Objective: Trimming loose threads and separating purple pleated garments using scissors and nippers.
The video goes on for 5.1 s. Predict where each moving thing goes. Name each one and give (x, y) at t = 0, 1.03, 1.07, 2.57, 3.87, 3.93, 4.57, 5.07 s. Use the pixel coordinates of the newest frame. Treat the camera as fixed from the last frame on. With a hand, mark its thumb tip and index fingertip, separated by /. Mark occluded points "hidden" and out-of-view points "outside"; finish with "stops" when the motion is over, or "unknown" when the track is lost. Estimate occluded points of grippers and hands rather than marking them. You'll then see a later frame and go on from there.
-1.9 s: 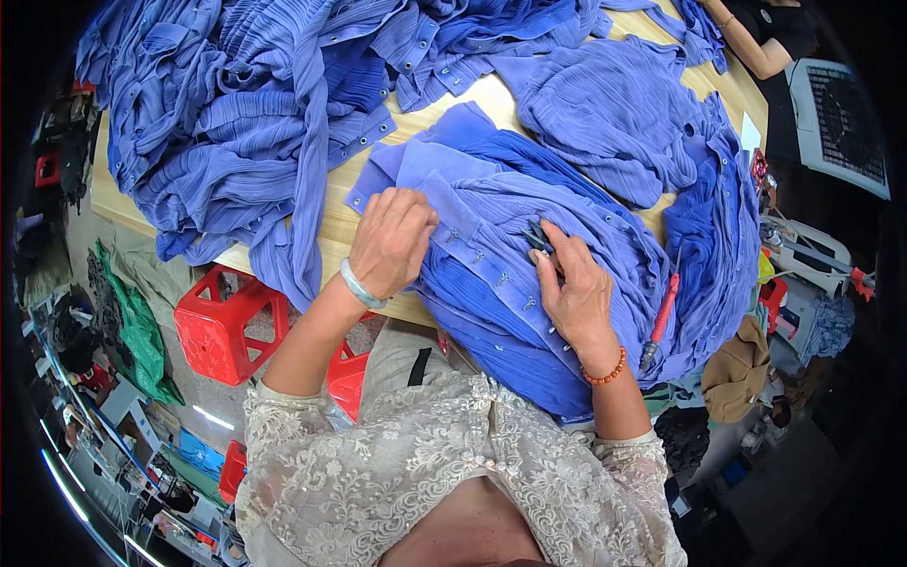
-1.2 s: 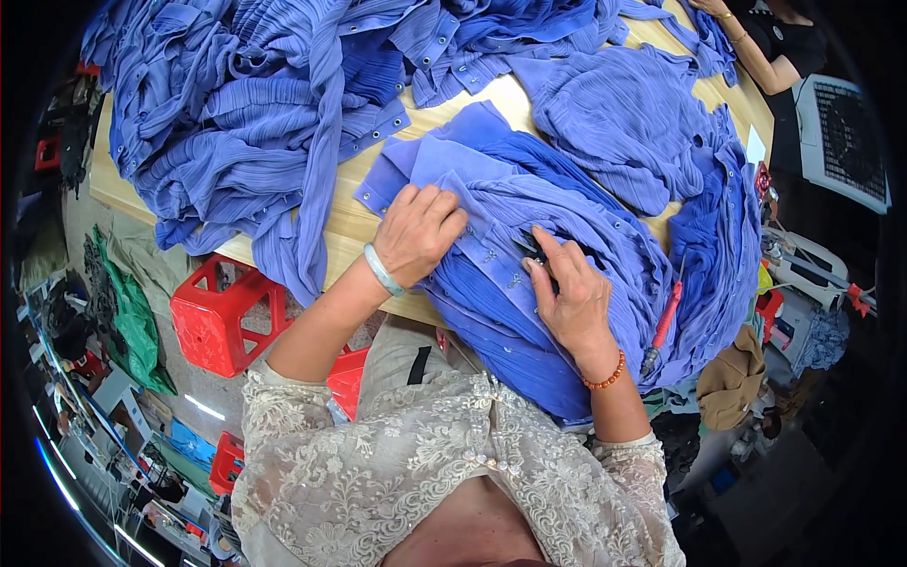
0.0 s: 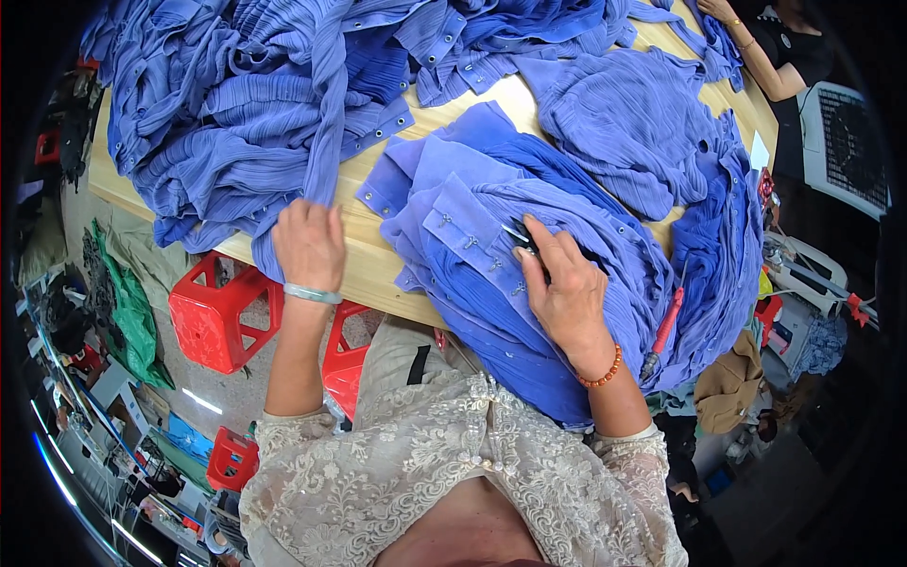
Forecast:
black thread nippers: (522, 237) (637, 344) (638, 349) (611, 356) (575, 335) (575, 335) (559, 330) (564, 327)
purple pleated garment with hook placket: (522, 234) (561, 285) (563, 285) (589, 307) (578, 295) (576, 295) (571, 289) (572, 288)
left hand: (334, 217)/(330, 217) (385, 187)/(383, 190) (381, 186)/(380, 189) (523, 316)/(544, 313) (522, 342)/(541, 324) (522, 350)/(540, 333) stops
right hand: (520, 255)/(528, 220) (626, 347)/(645, 330) (628, 351)/(647, 335) (600, 368)/(622, 344) (571, 354)/(585, 325) (570, 352)/(585, 322) (559, 348)/(570, 317) (567, 346)/(577, 315)

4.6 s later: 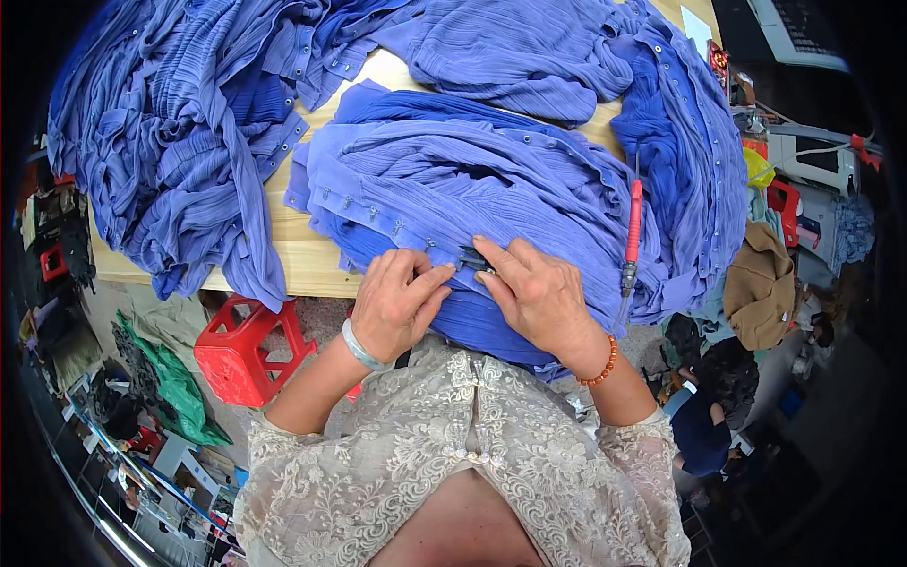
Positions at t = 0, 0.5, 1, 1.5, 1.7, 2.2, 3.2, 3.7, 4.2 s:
black thread nippers: (475, 259) (482, 255) (476, 255) (495, 258) (506, 262) (509, 270) (485, 259) (525, 248) (534, 247)
right hand: (484, 280)/(482, 242) (495, 276)/(491, 239) (488, 275)/(483, 239) (502, 279)/(496, 239) (508, 282)/(505, 242) (513, 289)/(512, 249) (495, 276)/(492, 246) (525, 265)/(528, 230) (530, 263)/(536, 230)

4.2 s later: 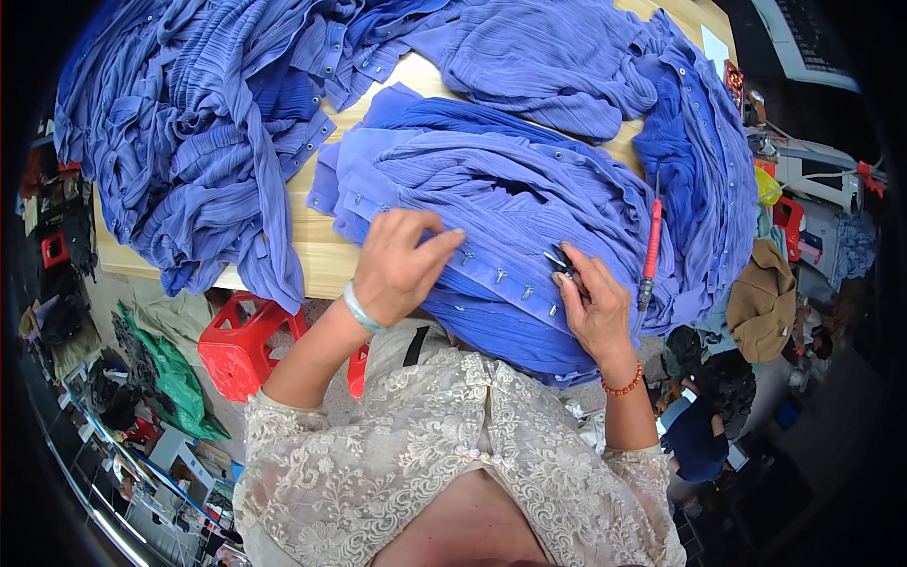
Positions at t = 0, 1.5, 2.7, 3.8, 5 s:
black thread nippers: (561, 262) (582, 265) (481, 261) (519, 247) (447, 244)
purple pleated garment with hook placket: (496, 224) (494, 226) (490, 223) (476, 217) (474, 215)
left hand: (441, 253)/(456, 233) (452, 255)/(462, 242) (442, 268)/(445, 257) (431, 244)/(440, 222) (412, 256)/(417, 249)
right hand: (557, 277)/(565, 246) (581, 282)/(590, 249) (491, 279)/(487, 250) (518, 266)/(520, 227) (462, 265)/(452, 228)

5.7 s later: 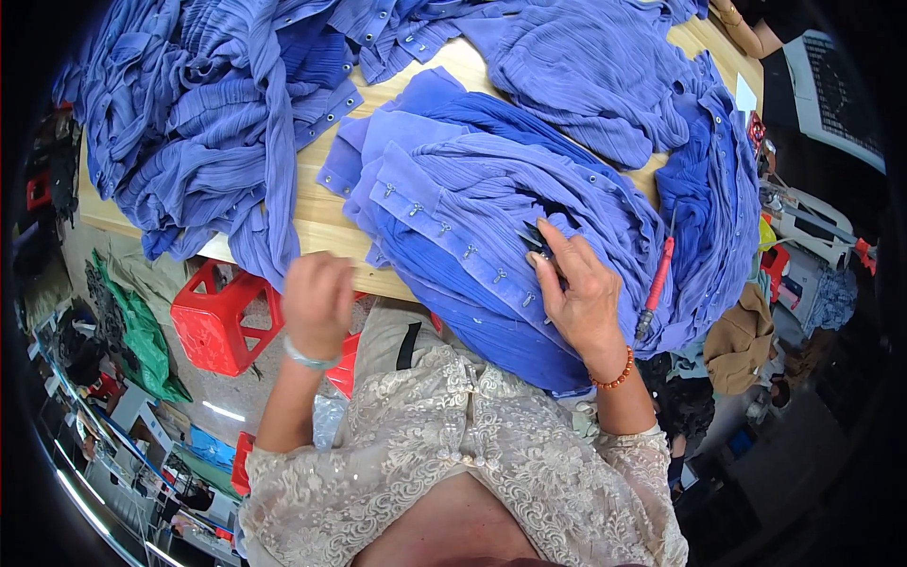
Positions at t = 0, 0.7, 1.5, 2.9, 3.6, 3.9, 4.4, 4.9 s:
black thread nippers: (537, 241) (538, 248) (552, 251) (533, 347) (600, 373) (591, 360) (593, 355) (610, 361)
purple pleated garment with hook placket: (506, 228) (506, 228) (505, 222) (560, 268) (587, 289) (589, 289) (584, 292) (583, 296)
left hand: (351, 274)/(348, 263) (446, 257)/(458, 245) (324, 267)/(316, 254) (432, 276)/(455, 227) (518, 346)/(552, 320) (541, 370)/(576, 349) (533, 357)/(565, 342) (534, 358)/(565, 342)
right hand: (534, 260)/(543, 223) (532, 266)/(542, 229) (540, 268)/(556, 234) (538, 356)/(549, 324) (599, 367)/(602, 361) (586, 354)/(595, 350) (591, 354)/(597, 344) (610, 352)/(615, 345)

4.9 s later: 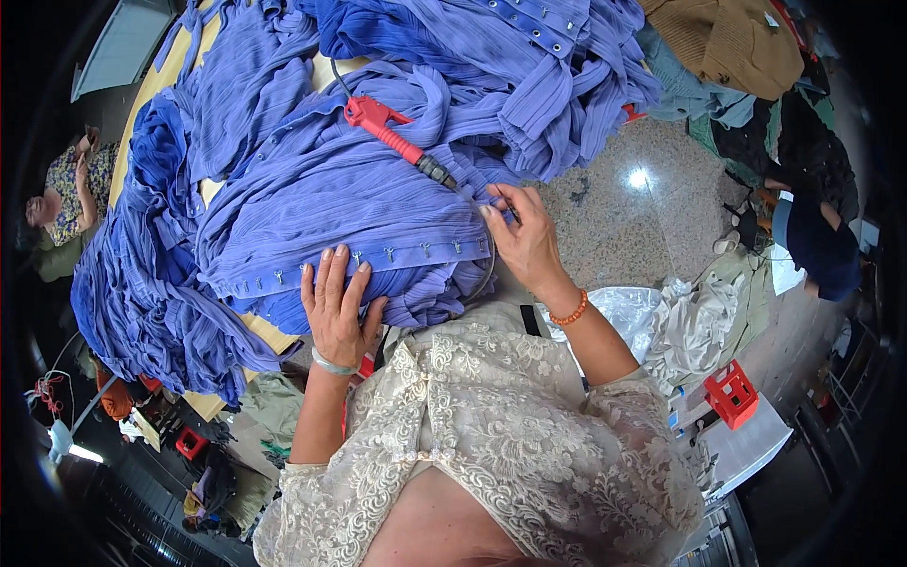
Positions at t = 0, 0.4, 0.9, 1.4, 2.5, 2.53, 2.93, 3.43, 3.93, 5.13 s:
black thread nippers: (506, 213) (481, 231) (508, 226) (508, 237) (506, 232) (511, 228) (506, 224) (491, 226) (434, 251) (403, 272)
purple pleated garment with hook placket: (340, 215) (336, 215) (337, 213) (340, 211) (348, 212) (349, 213) (335, 216) (329, 216) (325, 216) (323, 222)
left hand: (379, 296)/(364, 264) (377, 299)/(367, 267) (381, 302)/(372, 275) (467, 247)/(469, 234) (481, 329)/(469, 323) (478, 333)/(461, 328) (376, 275)/(376, 253) (381, 262)/(380, 250) (375, 284)/(371, 270) (383, 285)/(381, 273)
right hand: (484, 207)/(493, 191) (451, 237)/(461, 234) (479, 234)/(479, 236) (483, 242)/(484, 241) (503, 243)/(505, 221) (507, 241)/(509, 219) (504, 236)/(502, 211) (490, 243)/(486, 213) (440, 267)/(430, 231) (417, 287)/(399, 251)

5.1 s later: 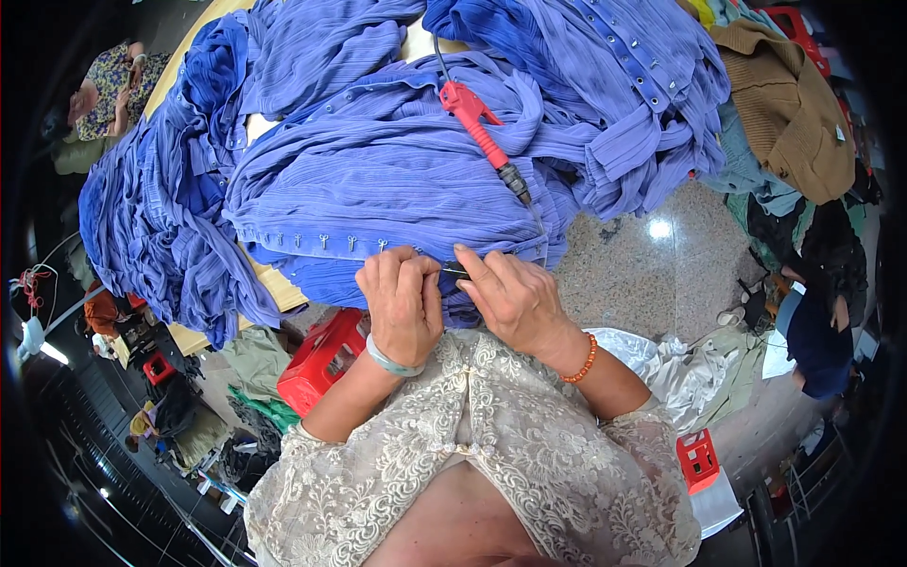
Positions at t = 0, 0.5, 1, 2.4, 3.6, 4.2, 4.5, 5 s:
black thread nippers: (456, 269) (453, 264) (566, 245) (565, 266) (576, 262) (566, 262) (574, 253) (577, 266)
purple pleated garment with hook placket: (387, 196) (388, 195) (390, 193) (416, 190) (403, 191) stops
left hand: (430, 276)/(433, 265) (433, 276)/(437, 261) (330, 333)/(325, 331) (500, 257)/(506, 252) (536, 364)/(524, 350) (483, 278)/(493, 256) unknown
right hand: (465, 287)/(459, 248) (466, 283)/(460, 241) (538, 248)/(550, 227) (549, 263)/(549, 248) (555, 259)/(561, 250) (542, 250)/(539, 247) (549, 254)/(546, 243) (552, 266)/(552, 249)

